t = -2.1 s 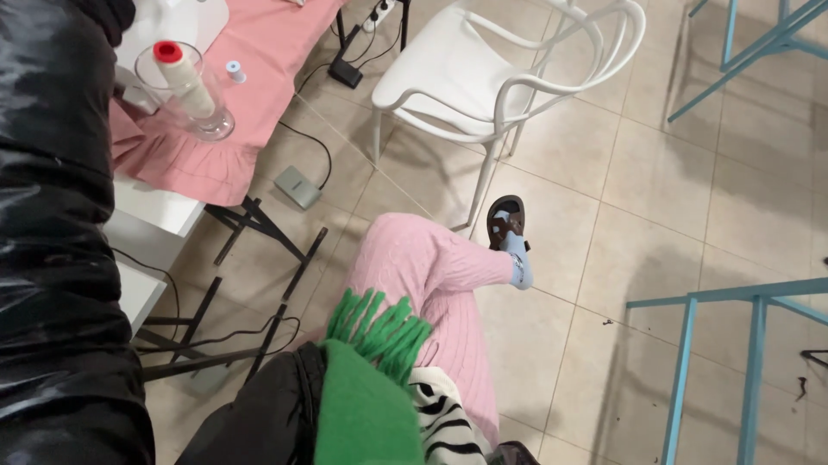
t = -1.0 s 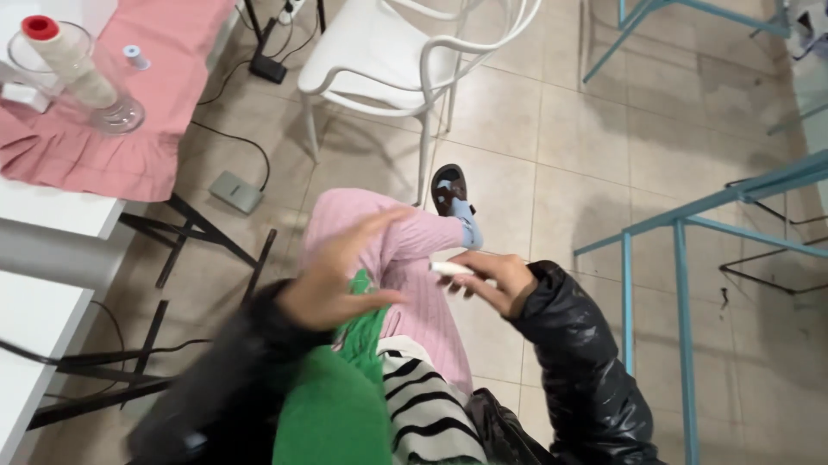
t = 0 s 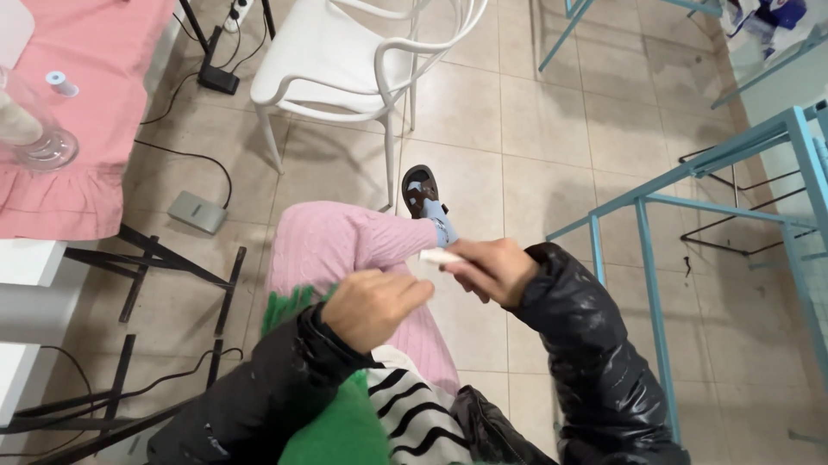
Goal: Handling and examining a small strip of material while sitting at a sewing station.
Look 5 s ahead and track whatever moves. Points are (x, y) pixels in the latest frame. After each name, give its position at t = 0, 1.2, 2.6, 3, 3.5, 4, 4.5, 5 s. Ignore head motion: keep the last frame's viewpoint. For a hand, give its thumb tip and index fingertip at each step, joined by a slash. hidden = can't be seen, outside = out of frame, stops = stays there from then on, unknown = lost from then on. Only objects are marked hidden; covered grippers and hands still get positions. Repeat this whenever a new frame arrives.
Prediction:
small white thread spool: (440, 257) (429, 273) (416, 256) (412, 268) (411, 253) (409, 246) (403, 254) (396, 277)
left hand: (414, 293)/(417, 289) (393, 282)/(399, 273) (387, 282)/(394, 276) (383, 279)/(386, 272) (383, 286)/(386, 281) (379, 282)/(384, 277) (380, 284)/(387, 279) (376, 281)/(380, 276)
right hand: (446, 283)/(440, 281) (432, 294)/(415, 287) (429, 282)/(412, 272) (431, 273)/(418, 279) (425, 271)/(416, 276) (422, 271)/(410, 270) (419, 285)/(400, 273) (420, 285)/(406, 282)

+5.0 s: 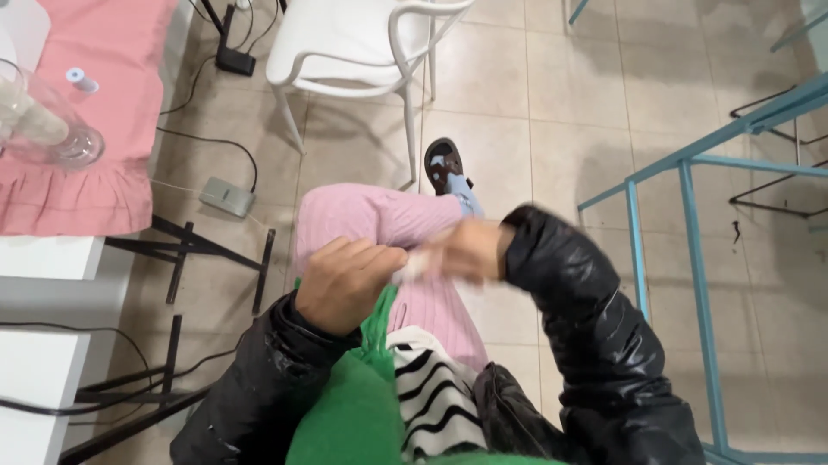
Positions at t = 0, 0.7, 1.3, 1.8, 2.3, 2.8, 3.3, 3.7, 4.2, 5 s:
small white thread spool: (413, 267) (390, 266) (459, 215) (471, 229) (477, 236) (481, 241) (470, 293) (433, 321) (447, 325) (432, 289)
left hand: (392, 272)/(396, 267) (365, 259)/(373, 252) outside unknown
right hand: (437, 275)/(423, 272) (412, 264)/(397, 263) (459, 233)/(429, 252) (688, 303)/(678, 300) (630, 321)/(614, 319) (485, 252)/(476, 245) (483, 304)/(460, 301) (445, 334)/(427, 332) (452, 322)/(449, 317) (445, 325)/(424, 316)

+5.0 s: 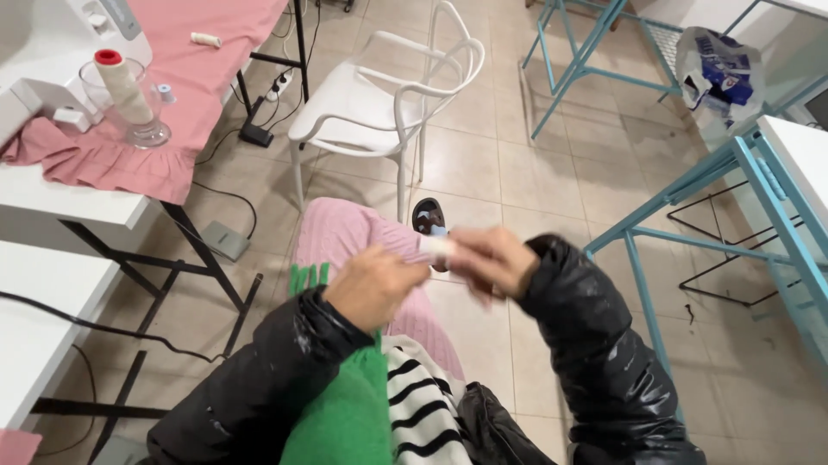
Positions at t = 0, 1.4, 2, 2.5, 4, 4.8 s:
small white thread spool: (439, 247) (428, 242) (422, 306) (429, 260) (340, 245) (307, 193)
left hand: (409, 279)/(420, 277) (409, 292)/(415, 290) (389, 275)/(398, 272) (396, 284)/(408, 276) (306, 198)/(311, 191) (275, 177)/(278, 172)
right hand: (449, 276)/(430, 276) (436, 258)/(433, 270) (441, 308)/(426, 308) (445, 283)/(433, 290) (358, 230)/(352, 241) (322, 171)/(323, 193)

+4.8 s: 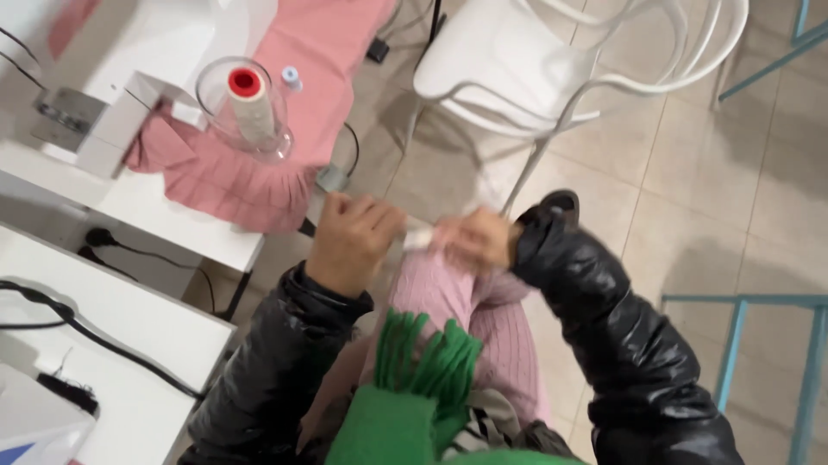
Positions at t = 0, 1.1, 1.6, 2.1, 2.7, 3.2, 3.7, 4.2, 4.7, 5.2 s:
small white thread spool: (422, 239) hidden outside (599, 336) (581, 370) (581, 368) (574, 384) (571, 395) (569, 407) (586, 340)
left hand: (394, 233)/(398, 229) outside (237, 260)/(259, 292) (465, 408)/(483, 343) (567, 382)/(574, 371) (584, 418)/(586, 354) (547, 383)/(549, 380) (577, 411)/(572, 404) (564, 398)/(575, 395) (562, 392)/(573, 392)

